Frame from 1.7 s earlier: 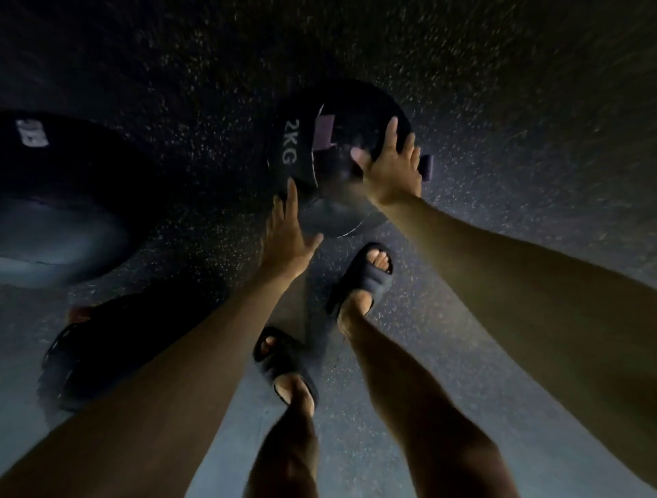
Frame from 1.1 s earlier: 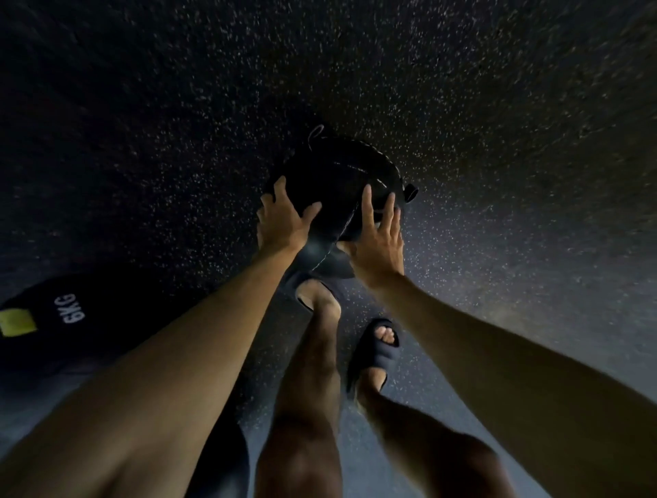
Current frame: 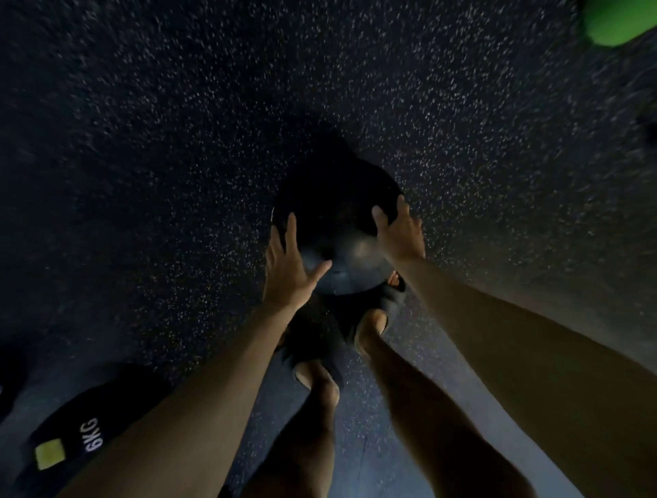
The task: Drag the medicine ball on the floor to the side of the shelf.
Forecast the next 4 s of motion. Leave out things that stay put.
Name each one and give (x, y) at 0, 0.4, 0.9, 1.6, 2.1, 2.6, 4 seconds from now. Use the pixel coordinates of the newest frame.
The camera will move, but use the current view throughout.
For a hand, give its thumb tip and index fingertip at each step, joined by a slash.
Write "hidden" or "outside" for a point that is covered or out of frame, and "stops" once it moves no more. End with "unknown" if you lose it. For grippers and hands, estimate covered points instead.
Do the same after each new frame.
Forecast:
black 2KG medicine ball with purple tabs: (339, 226) (353, 155) (354, 74) outside outside outside hidden
left hand: (332, 258)/(291, 216) (334, 134)/(297, 120) (344, 101)/(303, 67) outside outside outside outside
right hand: (375, 209)/(403, 196) (361, 193)/(394, 148) (388, 57)/(421, 46) outside outside outside outside

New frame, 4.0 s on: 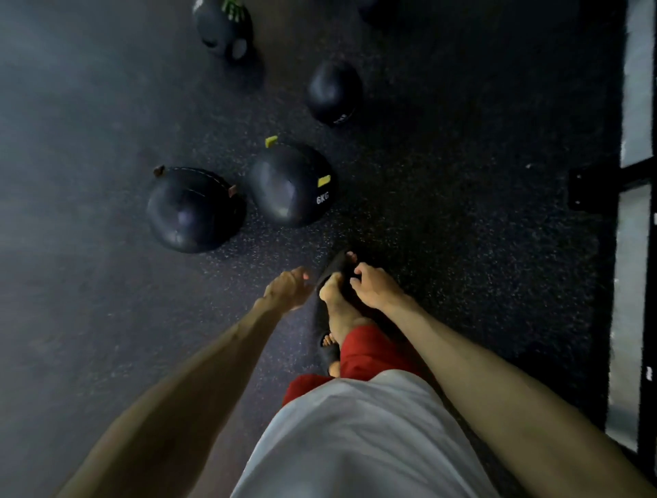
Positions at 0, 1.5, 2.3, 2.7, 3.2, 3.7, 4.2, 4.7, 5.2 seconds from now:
black 6KG medicine ball with yellow tabs: (292, 184) (287, 159) (313, 184) (335, 199) (361, 219) (383, 247) (413, 269) (439, 277) (480, 292)
left hand: (309, 283)/(306, 277) (260, 163)/(260, 152) (293, 185)/(308, 159) (329, 208)/(343, 184) (369, 226)/(386, 212) (384, 252)/(404, 233) (411, 267)/(428, 257) (440, 278)/(463, 271) (465, 281)/(491, 277)
right hand: (353, 277)/(358, 275) (270, 169)/(300, 182) (318, 202)/(335, 222) (338, 230)/(347, 238) (348, 225)/(363, 252) (386, 277)/(385, 288) (405, 276)/(416, 300) (431, 284)/(436, 302) (488, 305)/(488, 326)

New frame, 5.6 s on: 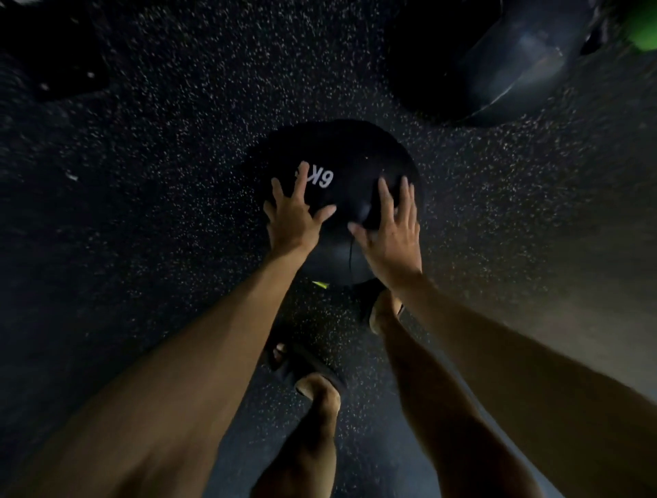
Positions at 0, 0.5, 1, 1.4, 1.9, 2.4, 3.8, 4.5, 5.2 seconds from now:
black 6KG medicine ball with yellow tabs: (342, 203) (348, 157) (347, 127) (349, 105) (351, 82) (341, 140) stops
left hand: (331, 205)/(300, 165) (358, 162)/(314, 122) (343, 86)/(306, 41) (329, 21)/(293, 5) outside (325, 93)/(317, 78) outside outside outside
right hand: (351, 222)/(384, 182) (370, 141)/(403, 94) (369, 108)/(396, 70) (365, 38)/(393, 8) outside (372, 110)/(376, 83) outside outside outside

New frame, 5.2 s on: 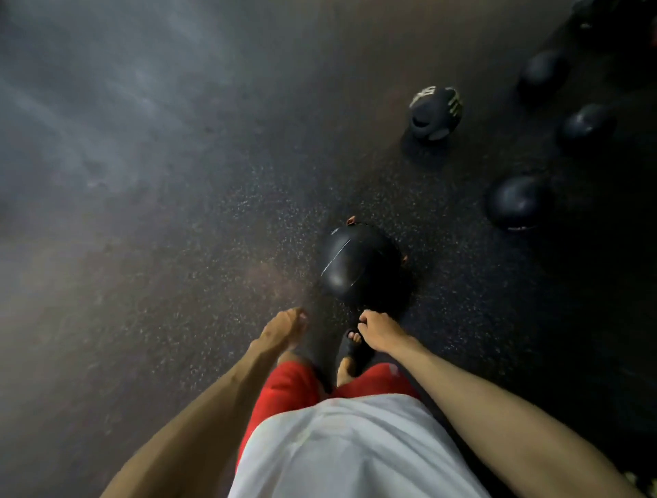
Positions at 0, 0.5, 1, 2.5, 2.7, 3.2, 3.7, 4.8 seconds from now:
black 4KG medicine ball with orange tabs: (359, 263) (359, 263) (359, 263) (439, 306) (452, 308) (487, 316) (514, 327) (620, 383)
left hand: (304, 324)/(303, 322) (306, 240)/(300, 247) (320, 233)/(323, 232) (439, 294)/(460, 284) (442, 299)/(477, 293) (518, 312)/(533, 307) (527, 319)/(557, 318) outside
right hand: (361, 325)/(364, 324) (335, 272)/(333, 280) (331, 261)/(339, 267) (444, 304)/(461, 330) (472, 315)/(482, 342) (488, 305)/(505, 332) (551, 346)/(555, 368) outside

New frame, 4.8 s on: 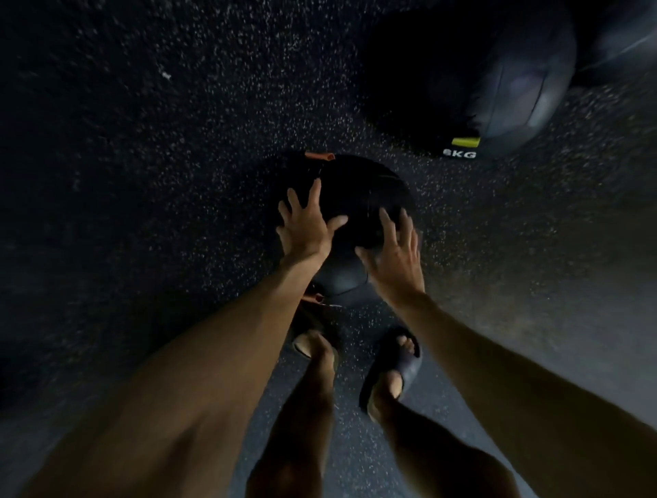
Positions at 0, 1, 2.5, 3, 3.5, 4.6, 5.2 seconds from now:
black 4KG medicine ball with orange tabs: (344, 230) (329, 118) (323, 58) stops
left hand: (342, 216)/(314, 180) (324, 57)/(263, 39) outside outside outside outside outside
right hand: (357, 248)/(386, 210) (358, 105)/(388, 62) outside outside outside outside outside

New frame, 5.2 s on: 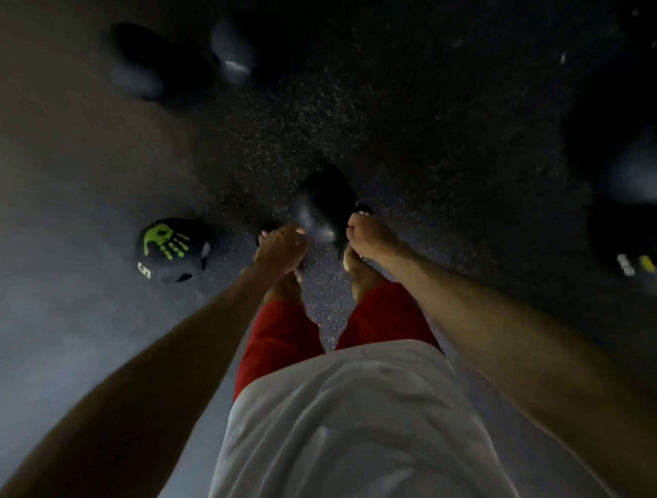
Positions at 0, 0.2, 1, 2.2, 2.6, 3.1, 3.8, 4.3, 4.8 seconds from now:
small black 2KG medicine ball with red laces: (323, 207) (323, 207) (349, 197) (416, 151) (439, 133) (466, 111) (517, 93) (550, 78) (578, 84)
left hand: (301, 240)/(300, 231) (305, 231)/(303, 224) (309, 212)/(324, 187) (418, 165)/(438, 133) (466, 102)/(474, 85) (471, 99)/(497, 65) (596, 47)/(591, 26) (613, 50)/(615, 17) (648, 37)/outside
right hand: (350, 227)/(354, 229) (344, 233)/(348, 232) (360, 184)/(383, 185) (452, 148)/(466, 154) (434, 141)/(465, 139) (506, 91)/(526, 94) (575, 75)/(587, 87) (607, 64)/(606, 75) (621, 65)/(604, 83)

